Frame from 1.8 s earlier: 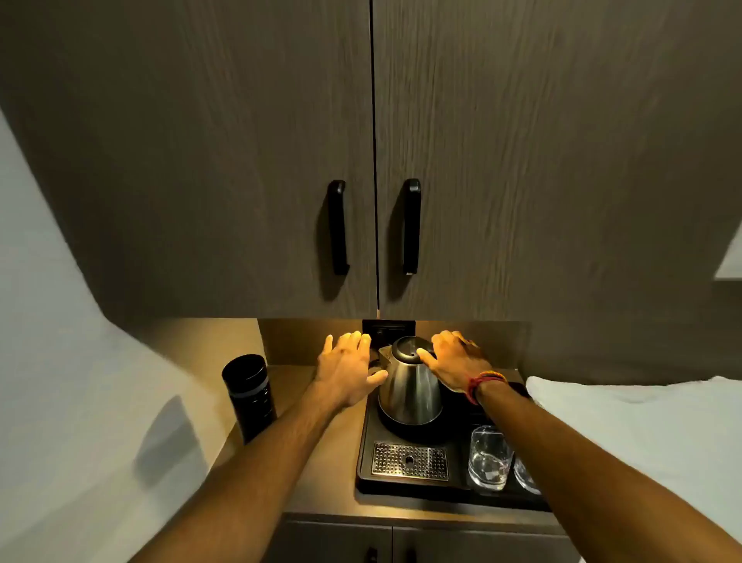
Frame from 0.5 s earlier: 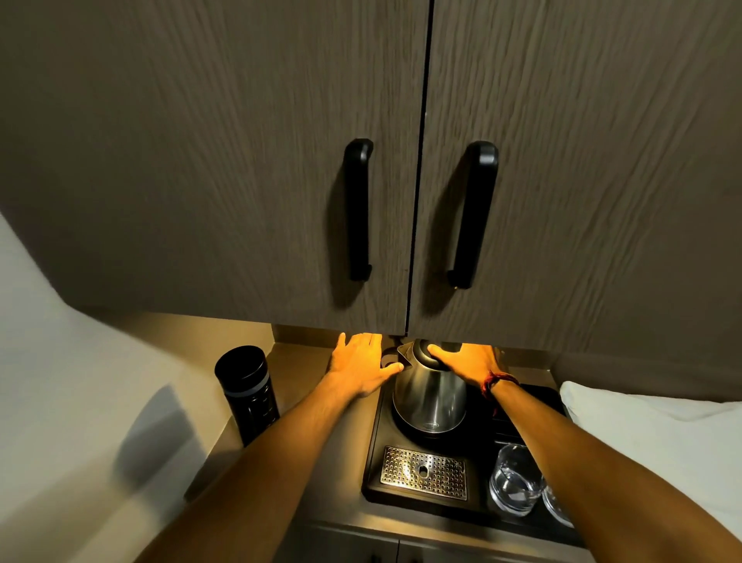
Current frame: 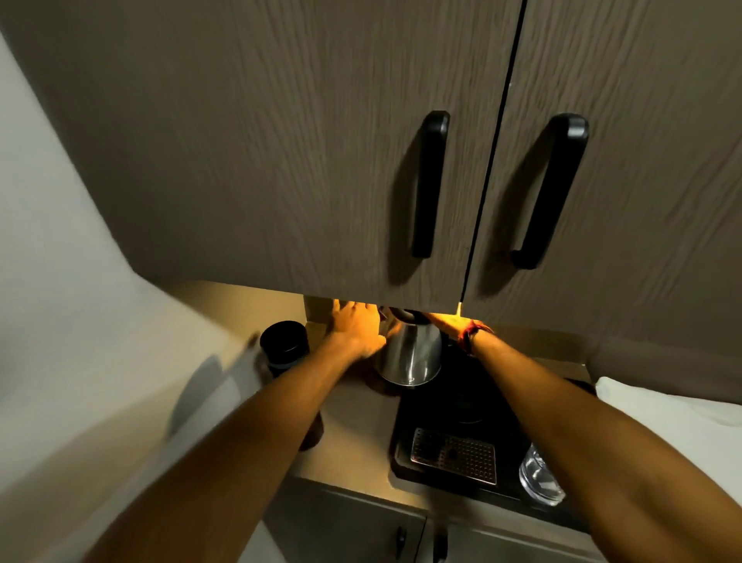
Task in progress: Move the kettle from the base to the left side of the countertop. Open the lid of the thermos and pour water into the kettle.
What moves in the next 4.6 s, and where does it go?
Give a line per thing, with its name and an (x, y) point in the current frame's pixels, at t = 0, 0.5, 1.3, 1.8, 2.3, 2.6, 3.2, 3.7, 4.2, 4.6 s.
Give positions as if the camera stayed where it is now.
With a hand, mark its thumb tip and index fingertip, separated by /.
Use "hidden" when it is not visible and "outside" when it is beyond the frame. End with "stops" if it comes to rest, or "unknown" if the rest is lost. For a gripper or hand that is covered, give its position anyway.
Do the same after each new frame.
stainless steel electric kettle: (409, 351) (354, 384) stops
tall black thermos: (292, 377) (292, 377) (292, 377) (292, 377) (292, 377) (292, 377) (278, 397) (296, 403) stops
round black thermos lid: (284, 340) (286, 343) (289, 348) (286, 318) (251, 395) (268, 422) (266, 436) stops
left hand: (384, 331)/(366, 307) (322, 338)/(305, 307) (333, 347)/(310, 313) (308, 324)/(284, 307) (266, 398)/(249, 390) (275, 440)/(267, 398) (312, 406)/(286, 361) (329, 394)/(308, 365) (337, 390)/(308, 366) (333, 387)/(304, 360)
right hand: (462, 335)/(448, 335) (335, 343)/(370, 339) (379, 332)/(395, 313) (380, 337)/(393, 315) (380, 338)/(392, 321) (382, 340)/(391, 322) (382, 340)/(386, 319) (379, 339)/(386, 319) stops

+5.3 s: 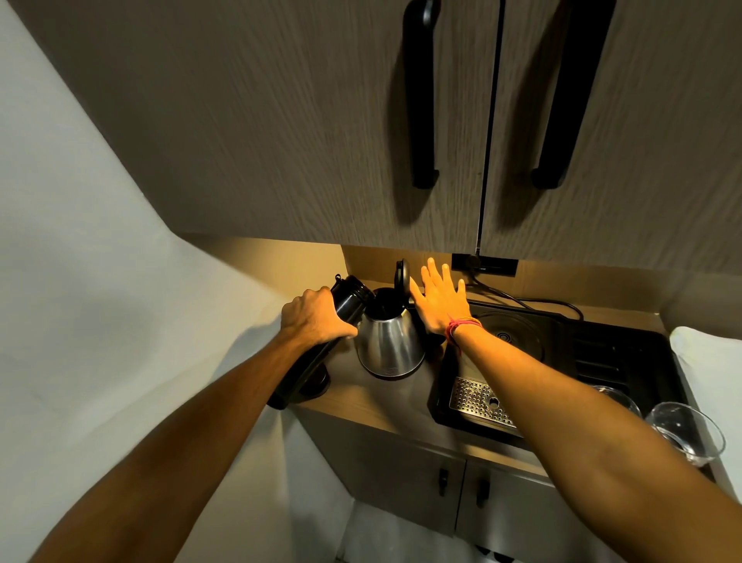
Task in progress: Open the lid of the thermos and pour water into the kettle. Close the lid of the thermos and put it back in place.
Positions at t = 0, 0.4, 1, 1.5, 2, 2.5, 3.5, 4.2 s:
tall black thermos: (319, 342) (317, 340) (316, 337) (338, 317) (315, 311) (318, 320) stops
round black thermos lid: (314, 383) (314, 383) (314, 383) (314, 383) (314, 383) (314, 383) (300, 264) hidden
left hand: (354, 332)/(328, 304) (352, 330)/(330, 301) (353, 327)/(328, 298) (363, 303)/(343, 286) (336, 299)/(301, 286) (340, 309)/(305, 295) (318, 278)/(291, 252) (350, 273)/(322, 242)
right hand: (412, 286)/(426, 268) (412, 287)/(426, 269) (412, 287)/(427, 271) (413, 296)/(424, 275) (416, 293)/(422, 274) (418, 290)/(421, 271) (420, 300)/(418, 273) (390, 293)/(403, 282)

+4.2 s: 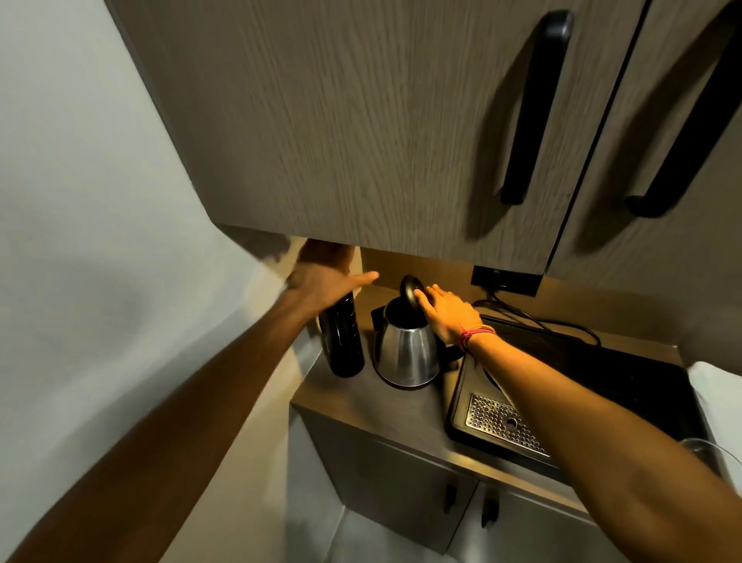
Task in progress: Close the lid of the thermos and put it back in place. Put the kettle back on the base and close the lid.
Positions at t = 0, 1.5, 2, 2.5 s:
stainless steel electric kettle: (407, 345) (511, 335) (538, 344) (540, 349)
left hand: (381, 280)/(355, 246) (538, 341)/(506, 297) (548, 347)/(545, 289) (562, 353)/(541, 288)
right hand: (416, 304)/(428, 293) (569, 319)/(564, 304) unknown

